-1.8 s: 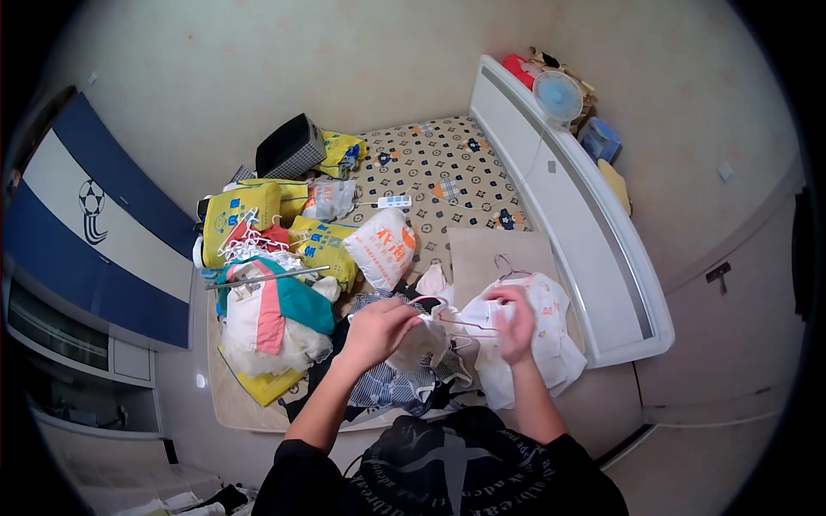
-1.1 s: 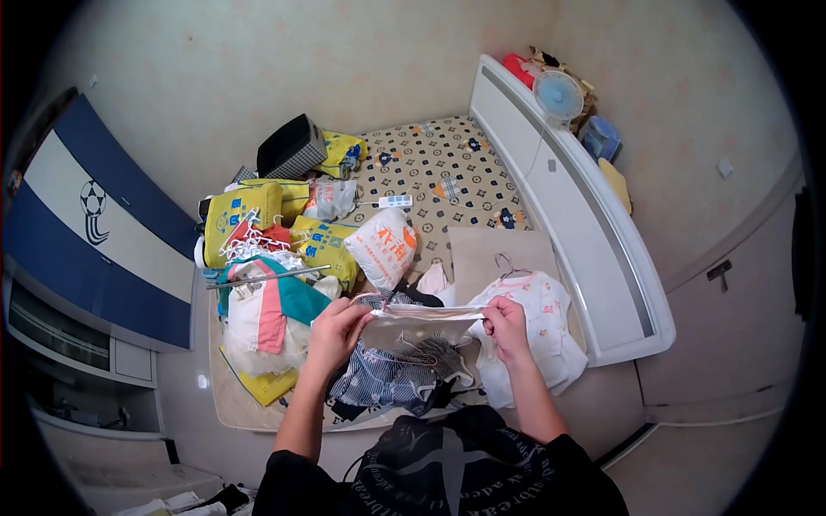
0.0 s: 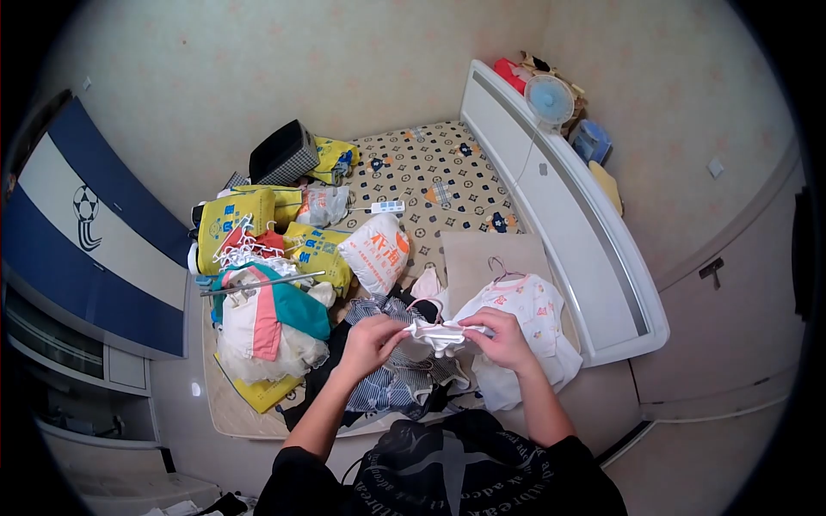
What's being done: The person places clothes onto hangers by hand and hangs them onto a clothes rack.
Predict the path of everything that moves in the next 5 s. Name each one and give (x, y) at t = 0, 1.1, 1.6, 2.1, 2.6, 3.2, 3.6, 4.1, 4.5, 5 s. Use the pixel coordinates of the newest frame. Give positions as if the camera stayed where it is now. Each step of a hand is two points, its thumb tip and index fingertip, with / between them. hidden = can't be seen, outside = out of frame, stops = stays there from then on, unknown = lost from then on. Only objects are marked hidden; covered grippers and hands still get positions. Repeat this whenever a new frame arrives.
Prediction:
cream white sleeveless top: (435, 341) (456, 294) (436, 293) (402, 317) (340, 424) outside outside outside (138, 515) (117, 505)
pink hanger: (432, 328) (454, 282) (405, 299) (372, 329) (302, 442) outside outside (147, 515) (117, 501) (101, 492)
white pink-print tops on hangers: (527, 330) (527, 330) (507, 330) (508, 332) (507, 375) (347, 505) outside (199, 500) (169, 486) (139, 480)
left hand: (407, 335)/(405, 329) (441, 284)/(444, 283) (391, 320)/(391, 321) (366, 347)/(368, 351) (308, 448)/(317, 439) outside outside (168, 505)/(159, 495) (133, 490)/(128, 482) (110, 481)/(107, 476)
right hand: (468, 334)/(464, 325) (511, 296)/(514, 280) (510, 271)/(510, 265) (515, 276)/(515, 273) (528, 366)/(532, 366) outside outside (159, 503)/(159, 502) (128, 489)/(126, 486) (111, 481)/(107, 476)

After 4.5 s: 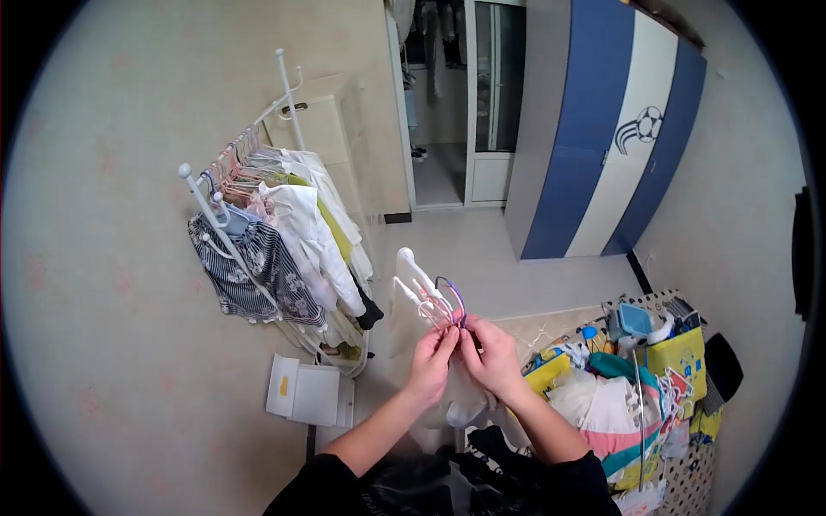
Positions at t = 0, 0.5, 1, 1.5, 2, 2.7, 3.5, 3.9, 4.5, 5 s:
cream white sleeveless top: (405, 338) (376, 224) (347, 158) (314, 136) (314, 136) (290, 146) hidden hidden hidden hidden
pink hanger: (436, 312) (395, 200) (364, 144) (328, 125) (278, 111) (266, 132) hidden hidden hidden hidden
white pink-print tops on hangers: (458, 374) (418, 247) (382, 171) (355, 146) (321, 140) (306, 152) hidden hidden hidden hidden
left hand: (455, 331)/(462, 313) (419, 221)/(423, 212) (376, 152)/(379, 148) (340, 134)/(330, 131) (282, 119)/(279, 119) (311, 141)/(287, 143) (361, 349)/(352, 347) (442, 449)/(431, 454) (482, 503)/(484, 506) outside
right hand: (463, 334)/(464, 325) (422, 228)/(429, 220) (405, 191)/(405, 181) (367, 157)/(355, 149) (314, 129)/(304, 124) (307, 159)/(298, 144) (370, 322)/(366, 328) (377, 420)/(378, 426) outside outside

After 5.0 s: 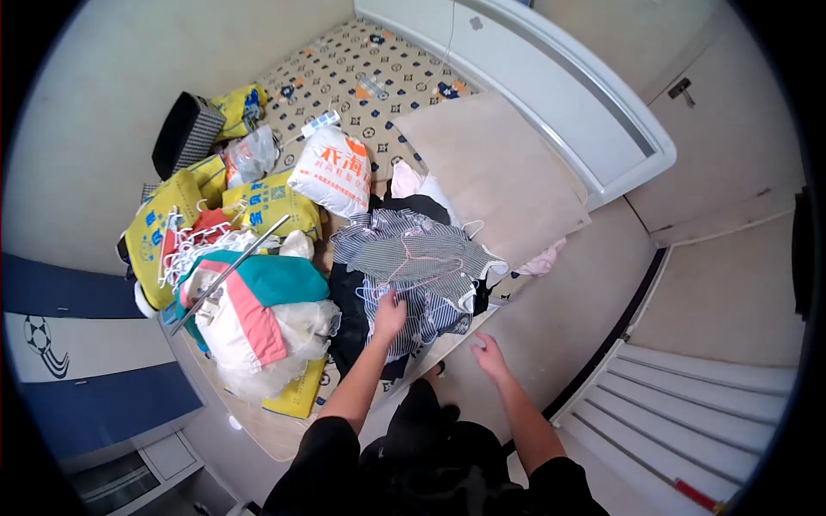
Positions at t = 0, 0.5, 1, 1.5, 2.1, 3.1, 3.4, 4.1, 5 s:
gray checked sleeveless dress: (423, 258) (428, 258) (431, 215) (447, 234) (439, 241) (475, 223) (494, 248) (523, 225) (496, 253)
pink hanger: (421, 268) (422, 263) (402, 235) (365, 208) (361, 256) (462, 253) (475, 248) (504, 106) (497, 210)
left hand: (402, 301)/(393, 288) (407, 269)/(406, 264) (423, 252)/(432, 259) (425, 231)/(429, 237) (418, 290)/(401, 287) (432, 299)/(440, 285) (438, 294)/(447, 280) (507, 271)/(512, 270) (416, 236)/(376, 265)
right hand: (471, 346)/(477, 333) (460, 301)/(462, 299) (462, 249)/(459, 237) (478, 239)/(492, 212) (469, 201)/(458, 194) (520, 199)/(492, 187) (545, 187)/(537, 152) (586, 134)/(576, 128) (561, 205)/(550, 196)

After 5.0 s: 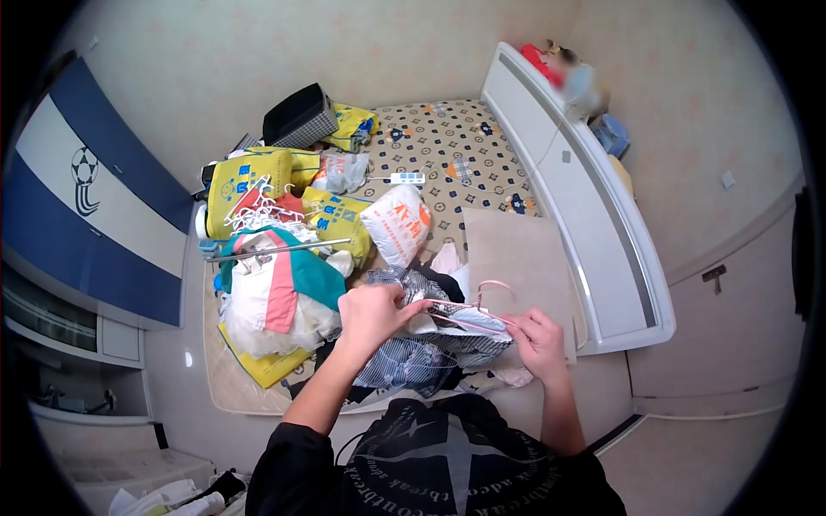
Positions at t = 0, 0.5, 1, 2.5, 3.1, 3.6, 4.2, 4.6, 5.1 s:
gray checked sleeveless dress: (465, 335) (478, 346) (488, 364) (465, 342) (467, 319) (505, 331) (551, 321) (538, 317) (533, 316)
pink hanger: (472, 310) (474, 321) (485, 342) (465, 316) (476, 265) (507, 259) (543, 269) (533, 256) (522, 262)
left hand: (423, 301)/(395, 304) (427, 320)/(425, 313) (439, 334)/(439, 326) (419, 317)/(417, 314) (414, 280)/(416, 283) (457, 267)/(462, 275) (530, 265)/(530, 274) (516, 261)/(513, 267) (459, 303)/(461, 303)
right hand: (512, 325)/(509, 317) (513, 335)/(507, 324) (456, 358)/(439, 325) (467, 328)/(449, 308) (513, 329)/(494, 316) (536, 388)/(537, 378) (575, 362)/(575, 361) (573, 362)/(574, 363) (498, 357)/(497, 355)

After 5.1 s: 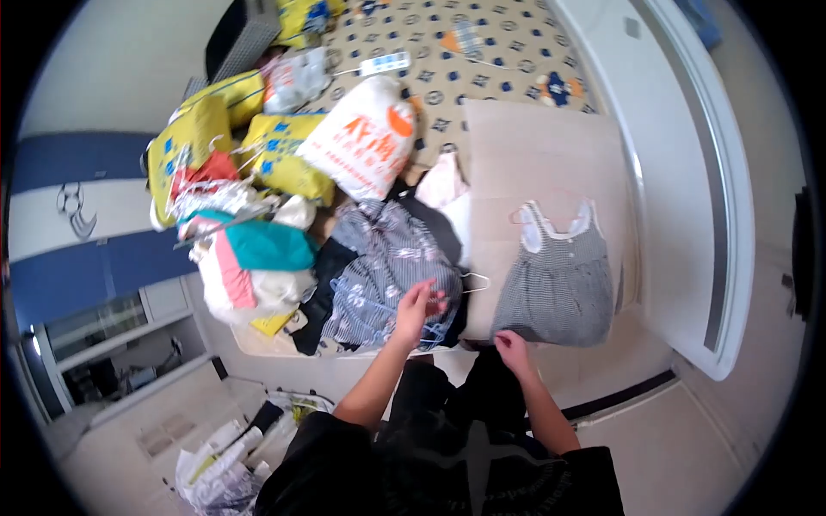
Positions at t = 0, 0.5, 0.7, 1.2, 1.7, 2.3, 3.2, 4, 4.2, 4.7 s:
navy striped floral blouse: (387, 273) (387, 273) (387, 273) (397, 273) (358, 297) (326, 343) (408, 374) (380, 351) (361, 353) (382, 326)
light blue hanger: (374, 329) (369, 323) (356, 326) (295, 329) (314, 349) (178, 349) (225, 392) (156, 353) (150, 390) (267, 399)
left hand: (427, 287)/(435, 280) (343, 350)/(350, 345) (331, 349)/(342, 349) (275, 348)/(288, 352) (288, 358)/(307, 344) (197, 455)/(194, 443) (231, 464)/(224, 448) (168, 464)/(172, 455) outside/(154, 469) (241, 478)/(236, 468)
right hand: (495, 339)/(497, 334) (398, 348)/(403, 355) (375, 364)/(375, 374) (385, 303)/(396, 288) (328, 365)/(326, 357) (333, 404)/(314, 368) outside/(338, 499) outside outside (337, 494)/(349, 515)

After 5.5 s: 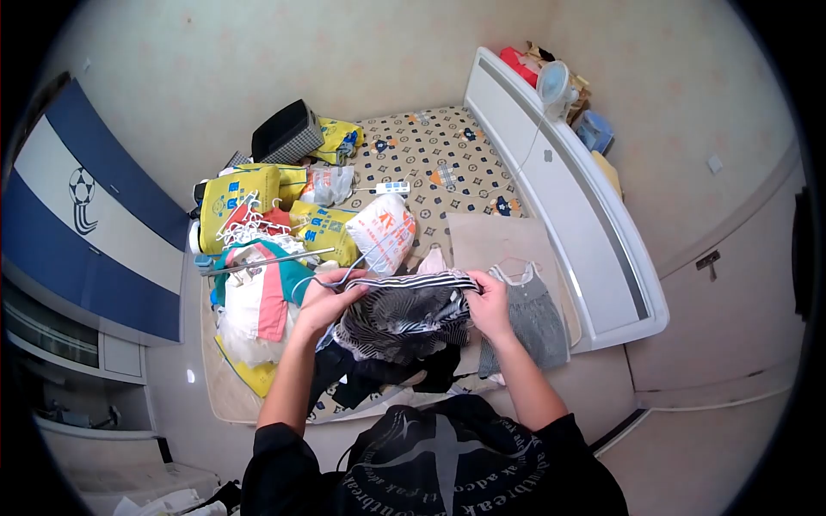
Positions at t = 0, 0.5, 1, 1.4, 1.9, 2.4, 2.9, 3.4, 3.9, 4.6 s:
navy striped floral blouse: (403, 312) (440, 318) (428, 328) (457, 318) (459, 316) (463, 312) (440, 312) (408, 302) (437, 262) (538, 357)
light blue hanger: (355, 267) (405, 319) (389, 299) (423, 286) (479, 290) (457, 279) (410, 275) (395, 267) (402, 268) (542, 300)
left hand: (363, 288)/(366, 276) (387, 323)/(394, 332) (427, 310)/(430, 307) (435, 333)/(411, 310) (396, 286)/(405, 286) (423, 304)/(407, 265) (418, 290)/(413, 287) (405, 277)/(395, 253) (360, 291)/(391, 258) (520, 316)/(537, 303)
right hand: (462, 290)/(458, 278) (475, 294)/(472, 276) (457, 316)/(456, 304) (492, 303)/(491, 295) (545, 320)/(542, 312) (516, 317)/(516, 311) (499, 310)/(504, 305) (431, 350)/(439, 338) (447, 320)/(490, 272) (551, 405)/(556, 398)

